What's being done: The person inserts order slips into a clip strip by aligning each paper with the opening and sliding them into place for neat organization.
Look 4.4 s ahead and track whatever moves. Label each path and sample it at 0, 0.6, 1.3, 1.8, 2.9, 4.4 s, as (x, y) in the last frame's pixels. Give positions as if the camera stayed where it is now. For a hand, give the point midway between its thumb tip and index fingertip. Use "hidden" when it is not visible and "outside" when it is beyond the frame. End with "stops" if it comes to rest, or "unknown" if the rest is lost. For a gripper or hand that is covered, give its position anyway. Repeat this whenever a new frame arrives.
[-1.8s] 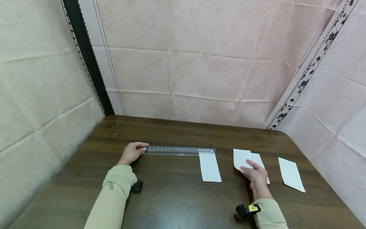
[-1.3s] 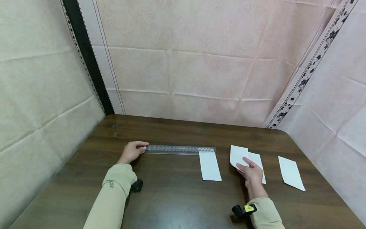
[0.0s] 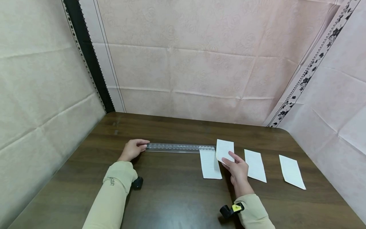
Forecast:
white paper order slip: (225, 153) (218, 153) (212, 152) (207, 152) (193, 154) (174, 158)
right hand: (224, 155) (217, 156) (211, 156) (207, 156) (192, 158) (173, 161)

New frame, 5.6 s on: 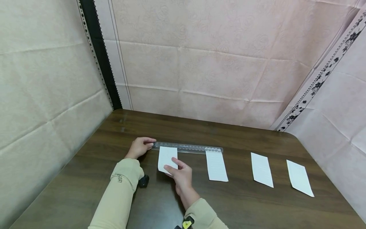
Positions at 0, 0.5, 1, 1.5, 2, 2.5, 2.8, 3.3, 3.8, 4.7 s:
white paper order slip: (168, 160) (163, 161) (163, 159) (162, 157) (161, 158) (163, 156) (165, 156) (168, 157) (170, 157) (175, 157)
right hand: (167, 162) (162, 162) (161, 161) (160, 158) (162, 160) (163, 161) (165, 161) (168, 162) (171, 162) (175, 163)

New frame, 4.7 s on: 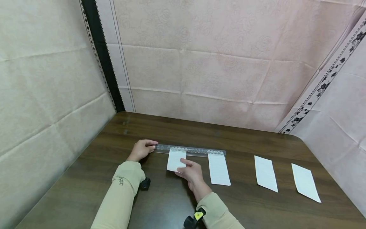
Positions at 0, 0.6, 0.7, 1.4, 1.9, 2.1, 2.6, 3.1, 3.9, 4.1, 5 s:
white paper order slip: (177, 160) (180, 160) (181, 160) (185, 160) (189, 160) (190, 160) (195, 161) (197, 162) (199, 162) stops
right hand: (177, 165) (181, 166) (182, 166) (187, 166) (191, 167) (191, 167) (196, 167) (199, 167) (200, 168) (200, 168) (210, 163)

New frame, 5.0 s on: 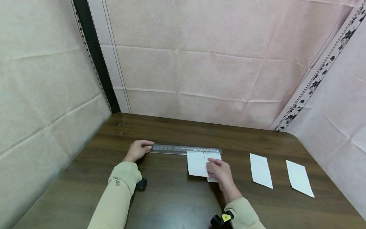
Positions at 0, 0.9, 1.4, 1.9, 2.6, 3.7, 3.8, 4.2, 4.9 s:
white paper order slip: (261, 170) (261, 170) (261, 170) (261, 170) (261, 170) (261, 170) (261, 170) (260, 170) (256, 164)
right hand: (206, 162) (223, 160) (229, 161) (242, 161) (259, 163) (259, 170) (260, 171) (260, 171) (254, 166)

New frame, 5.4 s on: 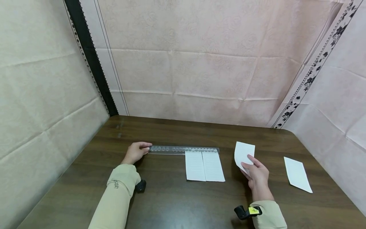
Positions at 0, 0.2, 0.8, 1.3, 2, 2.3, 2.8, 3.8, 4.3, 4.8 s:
white paper order slip: (244, 158) (241, 156) (230, 156) (224, 156) (214, 157) (210, 155) (206, 154) (191, 153) (182, 153) (174, 154)
right hand: (244, 160) (241, 158) (230, 157) (223, 158) (213, 158) (210, 157) (205, 156) (190, 156) (181, 155) (173, 156)

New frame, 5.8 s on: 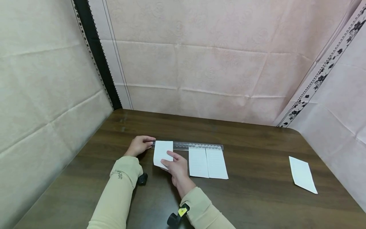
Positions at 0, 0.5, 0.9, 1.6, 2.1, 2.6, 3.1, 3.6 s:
white paper order slip: (163, 155) (160, 157) (160, 157) (161, 155) (166, 155) (171, 154) (175, 154) (178, 154)
right hand: (162, 156) (158, 159) (158, 159) (159, 156) (164, 157) (170, 158) (174, 158) (177, 158)

